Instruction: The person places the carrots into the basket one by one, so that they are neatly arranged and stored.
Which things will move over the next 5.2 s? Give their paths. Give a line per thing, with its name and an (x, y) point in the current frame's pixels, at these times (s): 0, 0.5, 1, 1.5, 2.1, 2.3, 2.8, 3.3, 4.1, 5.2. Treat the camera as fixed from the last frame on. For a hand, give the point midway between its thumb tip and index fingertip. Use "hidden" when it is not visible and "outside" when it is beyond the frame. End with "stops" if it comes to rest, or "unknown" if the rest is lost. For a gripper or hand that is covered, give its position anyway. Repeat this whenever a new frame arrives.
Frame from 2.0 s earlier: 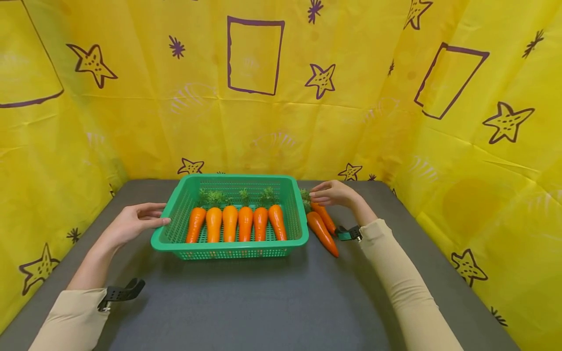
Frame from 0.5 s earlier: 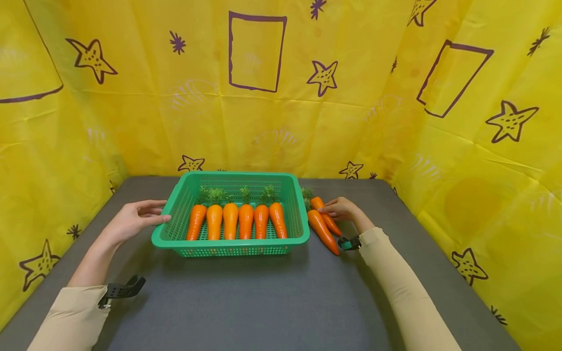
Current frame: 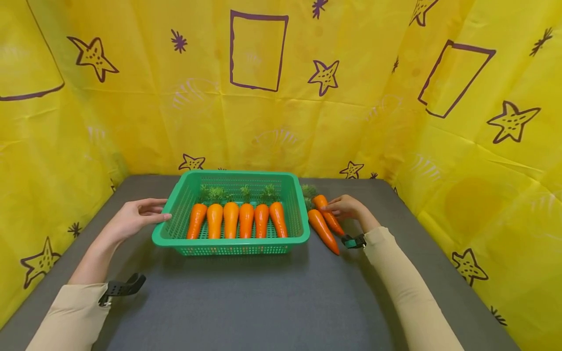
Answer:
orange toy carrot with green leaves: (328, 214) (332, 207) (328, 199) (315, 193) (290, 190) (281, 192) (260, 198) (246, 207) (239, 214) (238, 217)
right hand: (323, 208) (327, 200) (323, 193) (310, 185) (284, 185) (275, 187) (253, 194) (242, 198) (237, 205) (246, 201)

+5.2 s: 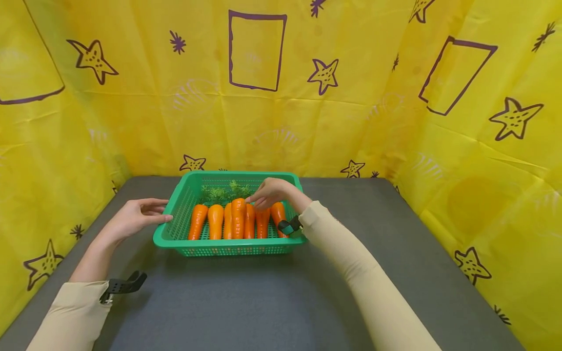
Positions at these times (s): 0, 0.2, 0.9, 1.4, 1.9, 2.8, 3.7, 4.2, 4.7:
orange toy carrot with green leaves: (324, 230) (324, 230) (324, 230) (324, 230) (324, 230) (324, 230) (323, 231) (324, 230) (332, 220)
right hand: (246, 202) (250, 198) (276, 188) (298, 186) (316, 189) (331, 211) (319, 224) (320, 223) (329, 214)

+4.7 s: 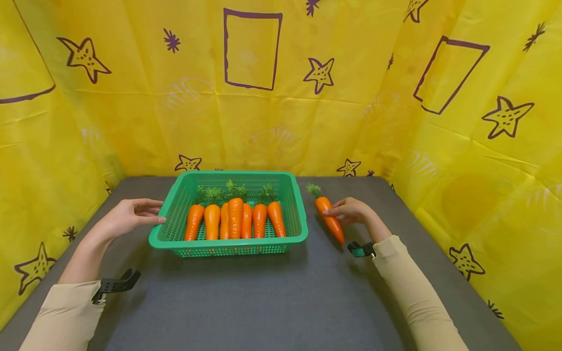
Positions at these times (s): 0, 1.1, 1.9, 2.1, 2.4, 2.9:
orange toy carrot with green leaves: (330, 218) (319, 194) (287, 190) (278, 190) (267, 192) (257, 204)
right hand: (325, 213) (314, 188) (280, 184) (273, 182) (262, 185) (250, 198)

